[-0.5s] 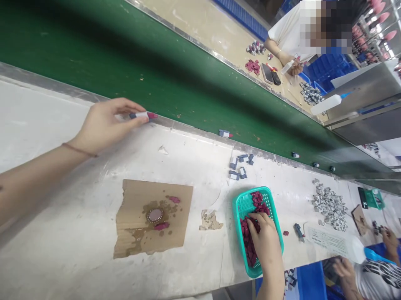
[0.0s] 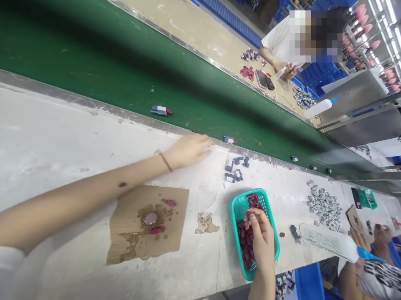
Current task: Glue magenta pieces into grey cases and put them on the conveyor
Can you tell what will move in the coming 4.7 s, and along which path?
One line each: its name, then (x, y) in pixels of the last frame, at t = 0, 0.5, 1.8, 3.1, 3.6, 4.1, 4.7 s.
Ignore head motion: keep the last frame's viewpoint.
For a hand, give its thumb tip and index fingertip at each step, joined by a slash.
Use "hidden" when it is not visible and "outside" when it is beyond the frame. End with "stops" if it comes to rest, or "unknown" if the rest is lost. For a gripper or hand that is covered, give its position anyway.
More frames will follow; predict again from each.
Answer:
grey case: (229, 165) (227, 160) (135, 196) (144, 212) (144, 217) (152, 115) (178, 112)
magenta piece: (249, 214) (237, 210) (149, 213) (152, 209) (153, 215) (162, 114) (186, 111)
left hand: (210, 151)/(211, 147) (224, 167)/(229, 167) (132, 196)/(141, 193) (138, 212)/(153, 209) (142, 221)/(156, 211) (160, 113)/(157, 110) (234, 186)/(233, 176)
right hand: (251, 213)/(246, 213) (238, 207)/(232, 202) (151, 214)/(146, 226) (148, 202)/(153, 215) (153, 208)/(151, 218) (252, 206)/(248, 201) (251, 204)/(250, 200)

